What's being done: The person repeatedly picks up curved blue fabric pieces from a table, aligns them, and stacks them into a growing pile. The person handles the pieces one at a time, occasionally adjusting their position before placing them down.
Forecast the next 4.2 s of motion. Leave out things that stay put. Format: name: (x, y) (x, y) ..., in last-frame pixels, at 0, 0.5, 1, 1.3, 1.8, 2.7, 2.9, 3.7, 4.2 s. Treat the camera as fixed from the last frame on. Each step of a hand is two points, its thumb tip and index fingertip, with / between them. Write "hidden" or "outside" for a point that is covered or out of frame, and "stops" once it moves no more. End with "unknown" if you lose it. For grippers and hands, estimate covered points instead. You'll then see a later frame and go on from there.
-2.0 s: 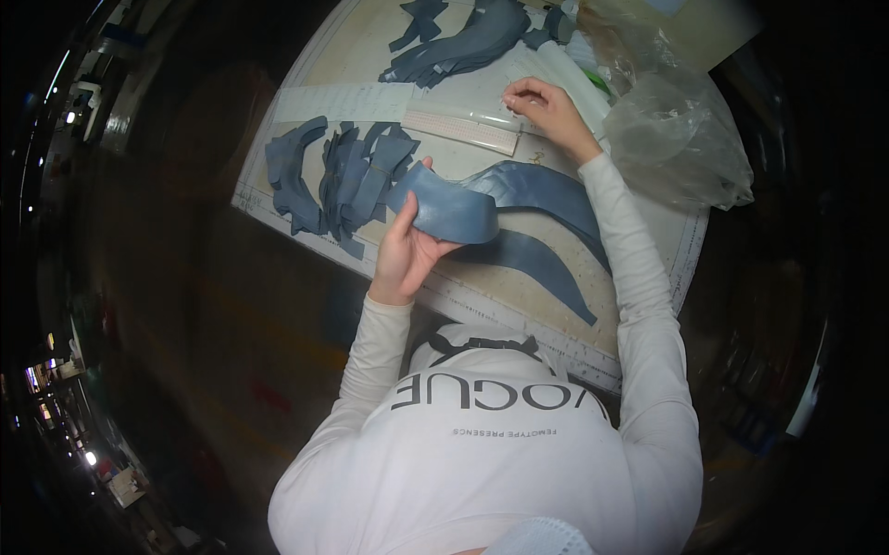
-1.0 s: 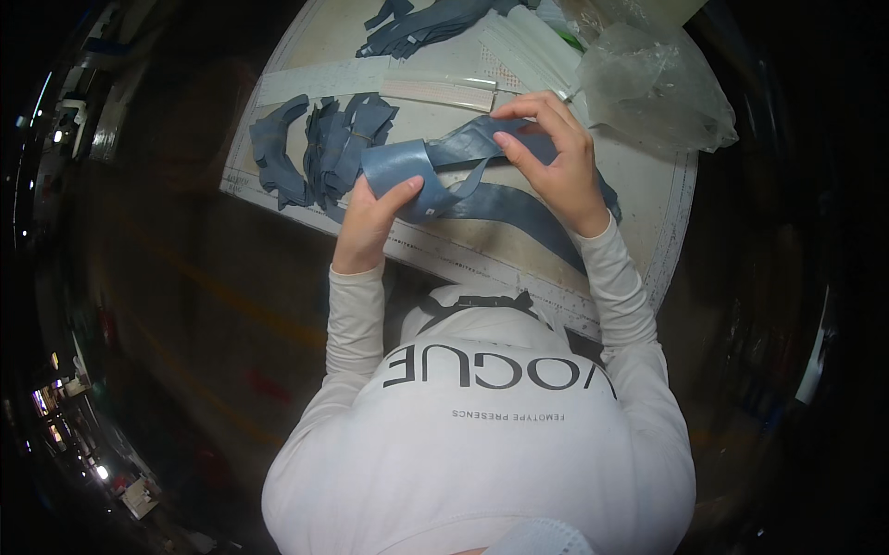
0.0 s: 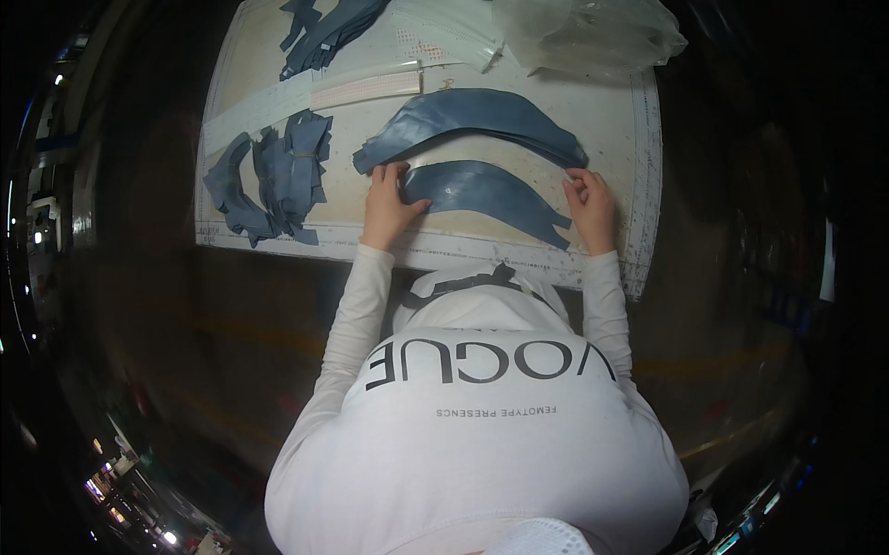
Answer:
curved blue fabric piece: (483, 187) (340, 123) outside outside (308, 6) stops
stack of curved blue fabric pieces: (475, 111) (475, 111) (475, 111) (475, 111) (475, 111) (464, 113) (462, 112) (417, 75) (429, 79)
thick bundle of curved blue fabric: (340, 25) (340, 25) (340, 25) (340, 25) (340, 25) outside outside (205, 14) (357, 181)
left hand: (424, 194)/(405, 169) (313, 113)/(339, 107) outside (300, 6)/(299, 7) (301, 30)/(282, 22) (373, 40)/(337, 5) (364, 39)/(337, 5) (190, 20)/(195, 13) (400, 250)/(335, 181)
right hand: (564, 182)/(570, 172) (503, 179)/(500, 174) (490, 201)/(483, 193) (491, 202)/(484, 196) (489, 200)/(482, 192) (491, 133)/(516, 109) (491, 135)/(514, 116) (464, 88)/(481, 59) (364, 152)/(356, 144)

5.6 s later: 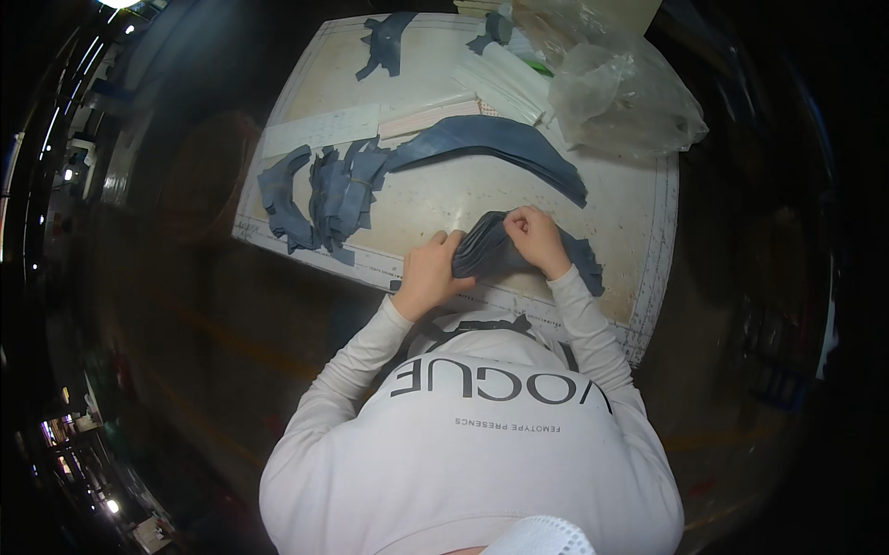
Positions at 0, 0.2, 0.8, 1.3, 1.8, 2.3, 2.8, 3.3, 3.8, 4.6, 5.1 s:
thick bundle of curved blue fabric: (503, 243) (489, 234) (478, 214) stops
rubber band: (511, 222) (544, 237) (629, 211) stops
curved blue fabric piece: hidden hidden hidden (484, 211) (468, 239) (463, 293) (480, 224) (479, 225) (481, 217) (487, 123) (492, 130)
left hand: (471, 278)/(458, 241) (450, 251)/(438, 216) (412, 230)/(412, 213) (438, 222)/(425, 193) (480, 235)/(491, 233) (424, 303)/(432, 305) (404, 245)/(406, 240) (410, 252)/(404, 250) (425, 248)/(406, 229) (410, 136)/(412, 128) (447, 150)/(433, 116)
right hand: (506, 222)/(509, 219) (555, 199)/(545, 202) (575, 191)/(584, 174) (536, 224)/(546, 209) (484, 283)/(481, 267) (503, 307)/(501, 294) (545, 228)/(546, 213) (548, 236)/(547, 221) (542, 228)/(545, 216) (556, 135)/(561, 127) (533, 165)/(543, 130)

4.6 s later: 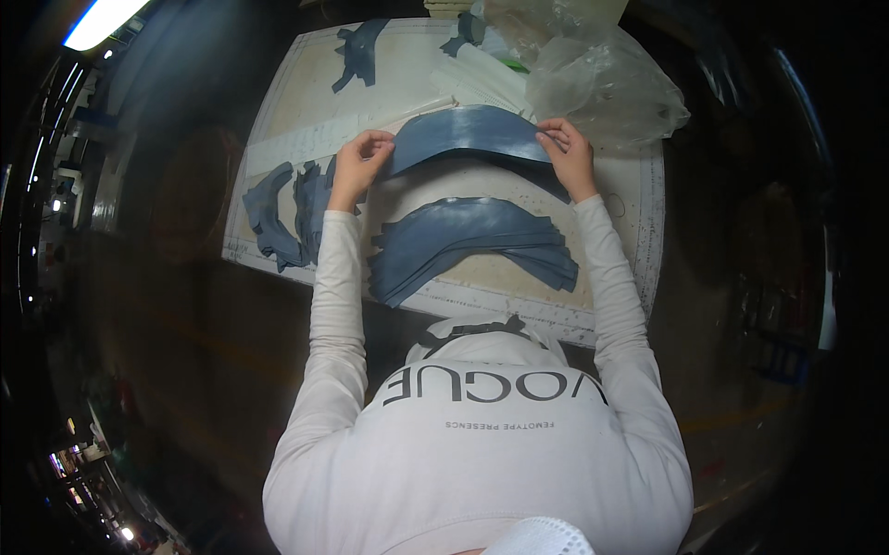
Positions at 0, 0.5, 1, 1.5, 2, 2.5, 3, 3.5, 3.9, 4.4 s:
curved blue fabric piece: hidden hidden (456, 221) (467, 238) (474, 284) (464, 220) (461, 222) (465, 134) (460, 135) (467, 133)
left hand: (390, 150)/(391, 141) (428, 160)/(412, 126) (412, 245)/(396, 235) (423, 260)/(399, 244) (414, 304)/(402, 298) (408, 239)/(401, 223) (409, 236)/(398, 233) (401, 140)/(393, 129) (393, 163)/(388, 158) (414, 245)/(400, 229)
right hand: (536, 136)/(540, 127) (515, 167)/(523, 131) (502, 227)/(503, 205) (537, 239)/(542, 232) (541, 280)/(547, 273) (534, 226)/(537, 215) (522, 219)/(527, 210) (524, 136)/(527, 129) (527, 167)/(529, 156) (501, 230)/(507, 205)

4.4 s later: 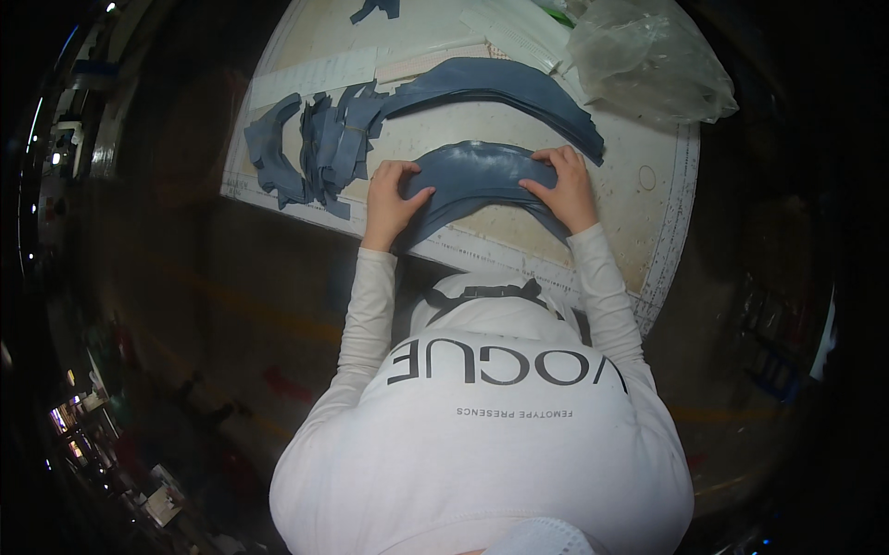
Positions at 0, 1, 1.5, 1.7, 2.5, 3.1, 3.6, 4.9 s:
curved blue fabric piece: (478, 166) (481, 208) (488, 184) (490, 169) (493, 111) (494, 76) (502, 76) (502, 76)
left hand: (428, 188)/(415, 169) (418, 227)/(404, 223) (411, 203)/(402, 199) (418, 195)/(409, 179) (412, 118)/(407, 104) (395, 100)/(388, 88) (419, 177)/(411, 163) (430, 171)/(431, 155)
right hand: (525, 183)/(535, 157) (545, 236)/(548, 224) (559, 206)/(561, 197) (554, 193)/(558, 178) (566, 129)/(579, 127) (574, 125)/(580, 114) (542, 181)/(548, 169) (556, 180)/(561, 165)

